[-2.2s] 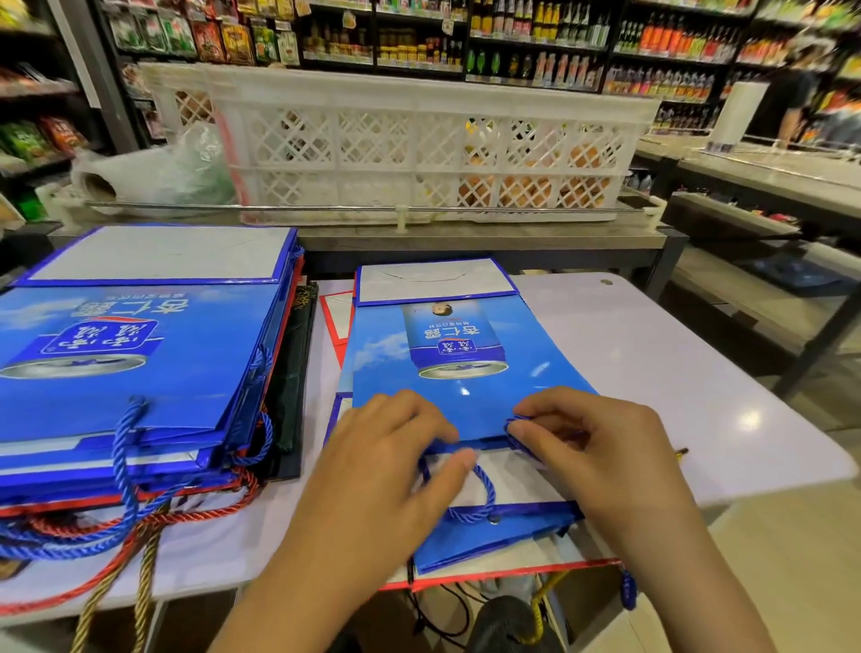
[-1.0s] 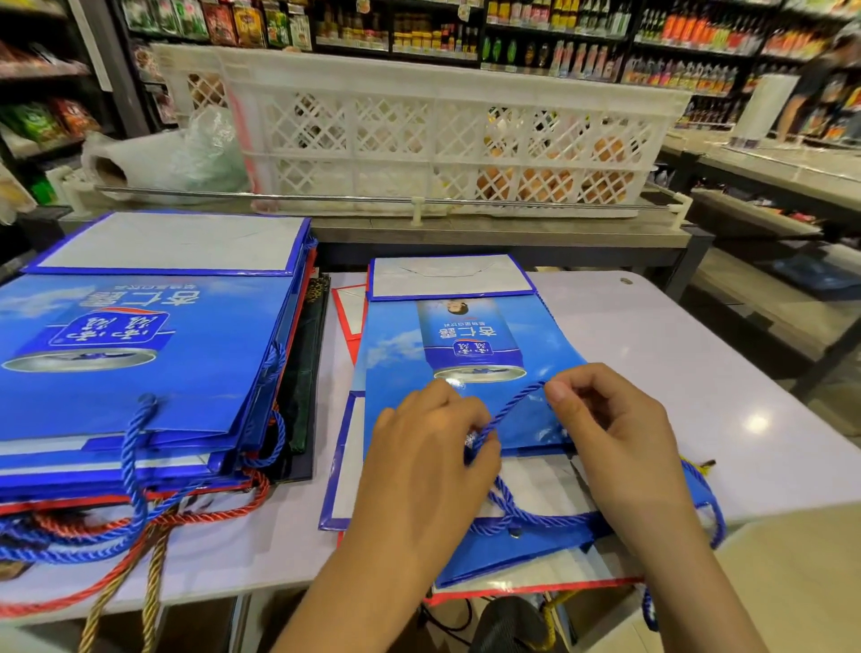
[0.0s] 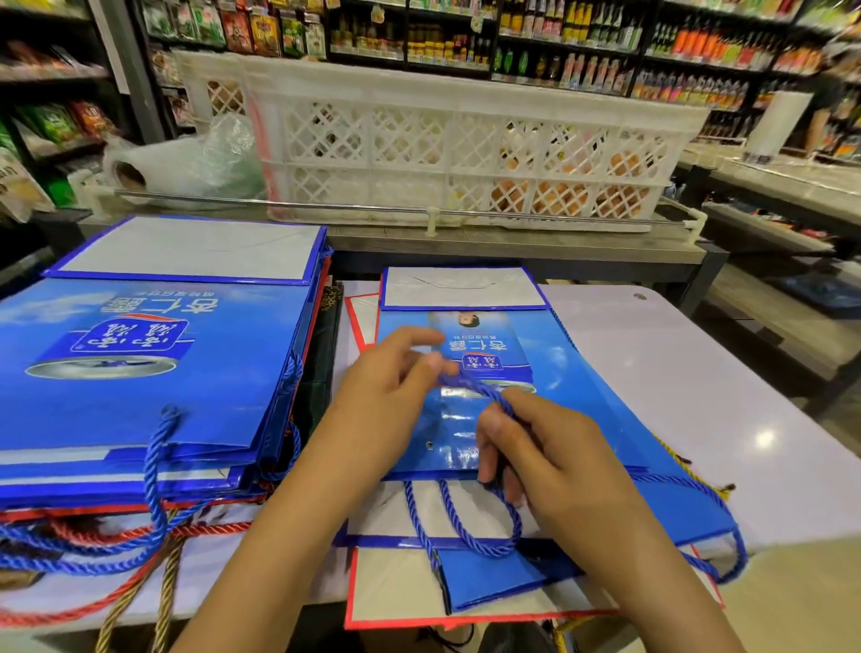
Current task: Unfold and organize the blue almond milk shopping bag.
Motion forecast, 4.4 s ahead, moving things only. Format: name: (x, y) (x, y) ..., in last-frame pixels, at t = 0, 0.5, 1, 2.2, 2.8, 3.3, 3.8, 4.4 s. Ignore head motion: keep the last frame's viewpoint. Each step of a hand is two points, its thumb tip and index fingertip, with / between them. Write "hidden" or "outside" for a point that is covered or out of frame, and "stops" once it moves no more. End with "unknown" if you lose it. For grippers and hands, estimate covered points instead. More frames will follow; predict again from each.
blue almond milk paper bag with rope handles: (487, 361) (473, 347) (481, 356) (482, 355) (483, 343) (480, 350) (482, 348) (472, 344)
left hand: (435, 347)/(456, 336) (431, 463)/(422, 389) (448, 461)/(441, 432) (444, 444)/(456, 414) (421, 376)/(437, 395) (432, 393)/(441, 434) (431, 395)/(449, 420) (439, 398)/(434, 408)
right hand: (477, 406)/(482, 454) (446, 399)/(437, 392) (448, 414)/(465, 427) (497, 391)/(473, 428) (478, 402)/(464, 429) (442, 418)/(448, 424) (456, 425)/(462, 439) (499, 334)/(503, 378)

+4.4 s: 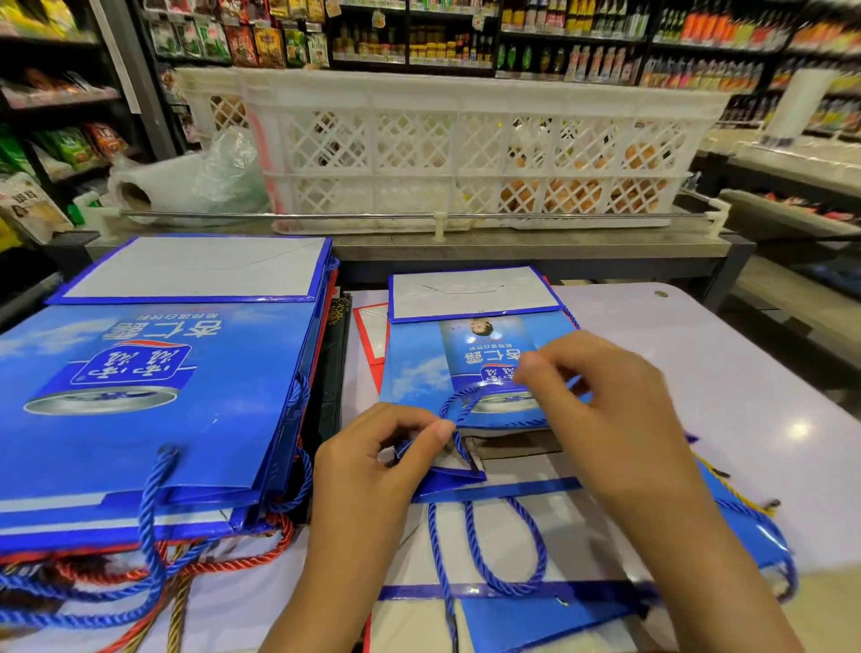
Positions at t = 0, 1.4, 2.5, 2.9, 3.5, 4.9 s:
blue almond milk paper bag with rope handles: (487, 361) (501, 366) (521, 393) (648, 343) (549, 335) (503, 397)
left hand: (453, 421)/(449, 431) (457, 425)/(451, 423) (435, 344)/(469, 306) (429, 355)/(448, 332) (401, 389)/(412, 368) (628, 562)/(571, 480)
right hand: (515, 350)/(522, 396) (473, 489)/(462, 387) (431, 312)/(486, 349) (591, 200)/(618, 258) (679, 270)/(652, 286) (580, 488)/(576, 500)

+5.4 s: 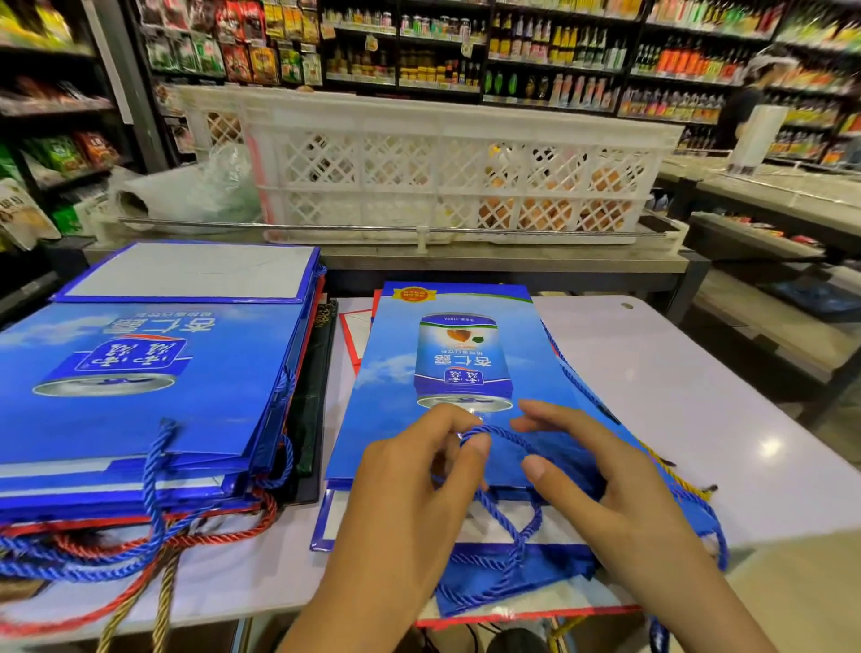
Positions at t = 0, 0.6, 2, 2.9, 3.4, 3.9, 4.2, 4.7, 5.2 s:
blue almond milk paper bag with rope handles: (465, 377) (462, 377) (453, 370) (464, 361) (469, 366) (468, 365) (468, 360) (476, 350) (475, 355)
left hand: (502, 424)/(493, 443) (411, 422)/(411, 449) (419, 433)/(412, 425) (422, 474)/(410, 416) (427, 464)/(426, 418) (421, 459)/(430, 413) (415, 426)/(430, 409) (425, 413)/(452, 401) (430, 418)/(451, 405)
right hand: (528, 465)/(508, 415) (597, 383)/(574, 407) (420, 436)/(405, 413) (455, 403)/(439, 399) (466, 430)/(436, 417) (449, 428)/(436, 406) (446, 443)/(443, 449) (435, 425)/(439, 422) (450, 430)/(451, 432)

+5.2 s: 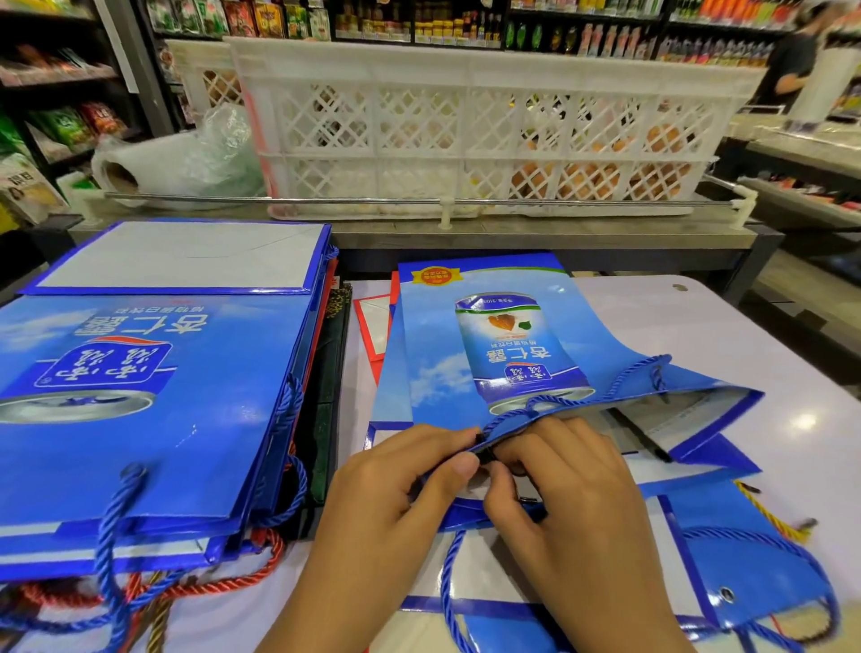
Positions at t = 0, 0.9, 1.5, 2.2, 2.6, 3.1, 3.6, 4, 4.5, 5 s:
blue almond milk paper bag with rope handles: (522, 364) (516, 362) (519, 371) (520, 368) (534, 361) (623, 370) (623, 322) (787, 27) outside (404, 79)
left hand: (468, 448)/(492, 424) (466, 440)/(459, 438) (464, 467)/(463, 457) (470, 473)/(464, 458) (479, 454)/(468, 433) (457, 362)/(457, 345) (361, 361)/(373, 298) (435, 303)/(426, 267) (431, 238)/(424, 225) (257, 148)/(198, 130)
right hand: (492, 457)/(490, 456) (561, 436)/(530, 432) (448, 436)/(454, 462) (477, 402)/(485, 438) (547, 382)/(541, 418) (648, 432)/(699, 318) (714, 313)/(713, 287) outside (685, 334)/(693, 274) (556, 288)/(577, 221)

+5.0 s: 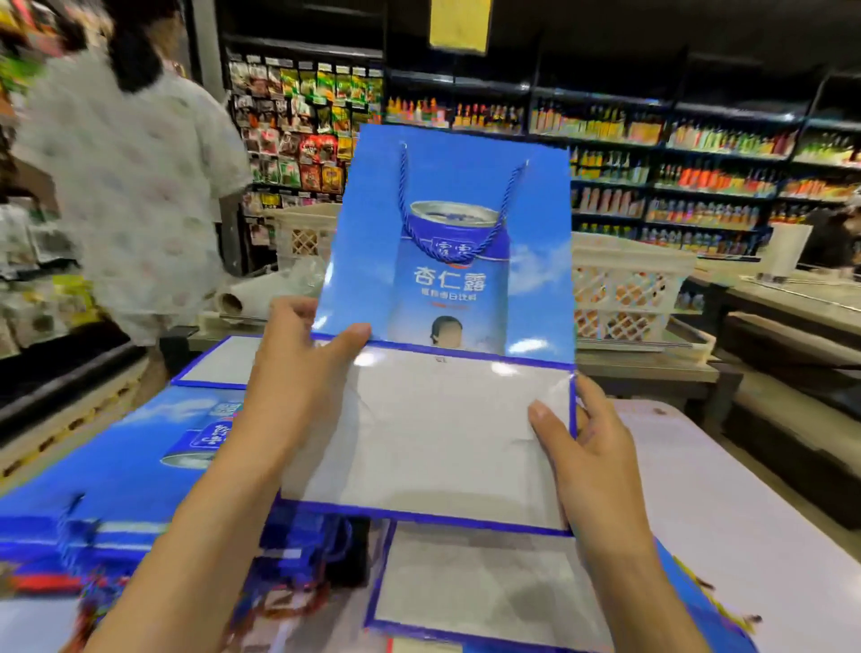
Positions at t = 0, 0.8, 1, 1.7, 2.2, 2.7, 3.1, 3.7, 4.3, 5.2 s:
blue almond milk paper bag with rope handles: (447, 323) (225, 429) (225, 433) (223, 433) (234, 441) (232, 443) (256, 430) stops
blue almond milk paper bag with rope handles: (491, 572) (491, 572) (491, 572) (491, 572) (491, 572) (491, 572) (491, 572) (499, 518) (499, 521) (547, 568)
left hand: (362, 318)/(331, 306) (182, 410)/(147, 430) (172, 411)/(147, 443) (161, 410)/(130, 437) (228, 431)/(212, 392) (231, 428)/(209, 400) (286, 404)/(274, 379) (446, 515)/(407, 504) (435, 498)/(404, 496) (477, 510)/(487, 448)
right hand: (527, 405)/(538, 366) (318, 446)/(320, 434) (311, 436)/(334, 399) (308, 432)/(342, 400) (260, 442)/(315, 395) (259, 431)/(294, 415) (391, 440)/(384, 428) (572, 545)/(575, 511) (577, 536)/(581, 508) (620, 423)/(639, 408)

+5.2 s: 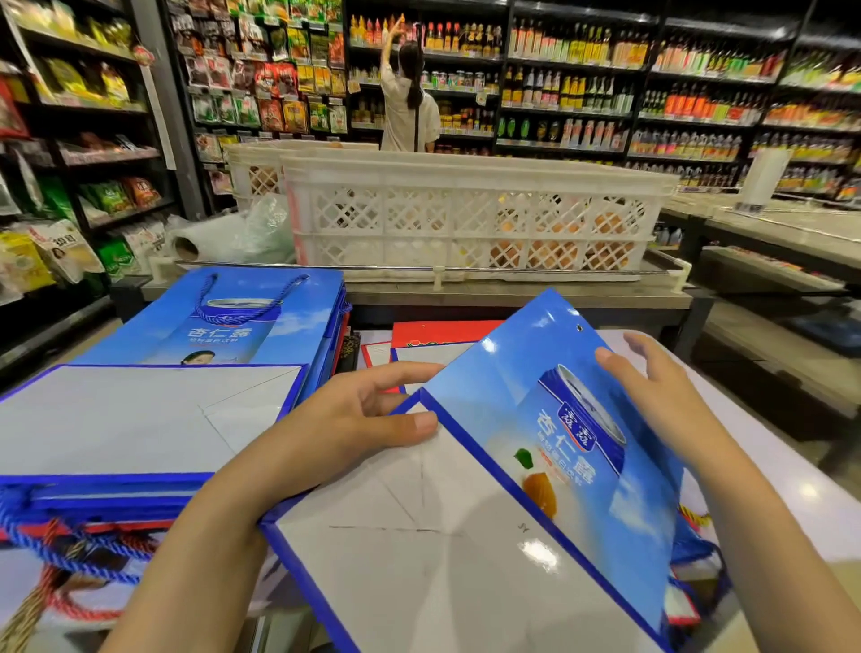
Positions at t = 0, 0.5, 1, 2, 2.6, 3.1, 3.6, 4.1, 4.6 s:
blue almond milk paper bag with rope handles: (518, 485) (545, 479) (583, 376) (499, 387) (502, 379) (475, 411) (476, 416) (473, 413) (471, 407)
left hand: (447, 434)/(457, 375) (457, 418)/(441, 424) (446, 395)/(441, 416) (428, 407)/(441, 402) (428, 398)/(438, 388) (393, 429)/(402, 419) (424, 438)/(435, 404) (470, 494)/(468, 493) (467, 435)/(465, 423)
right hand: (594, 347)/(613, 332) (649, 347)/(652, 356) (685, 353)/(673, 365) (610, 427)/(633, 413) (684, 374)/(680, 360) (568, 504)/(564, 499) (550, 488)/(539, 466) (510, 474)/(505, 470) (485, 449)/(501, 474)

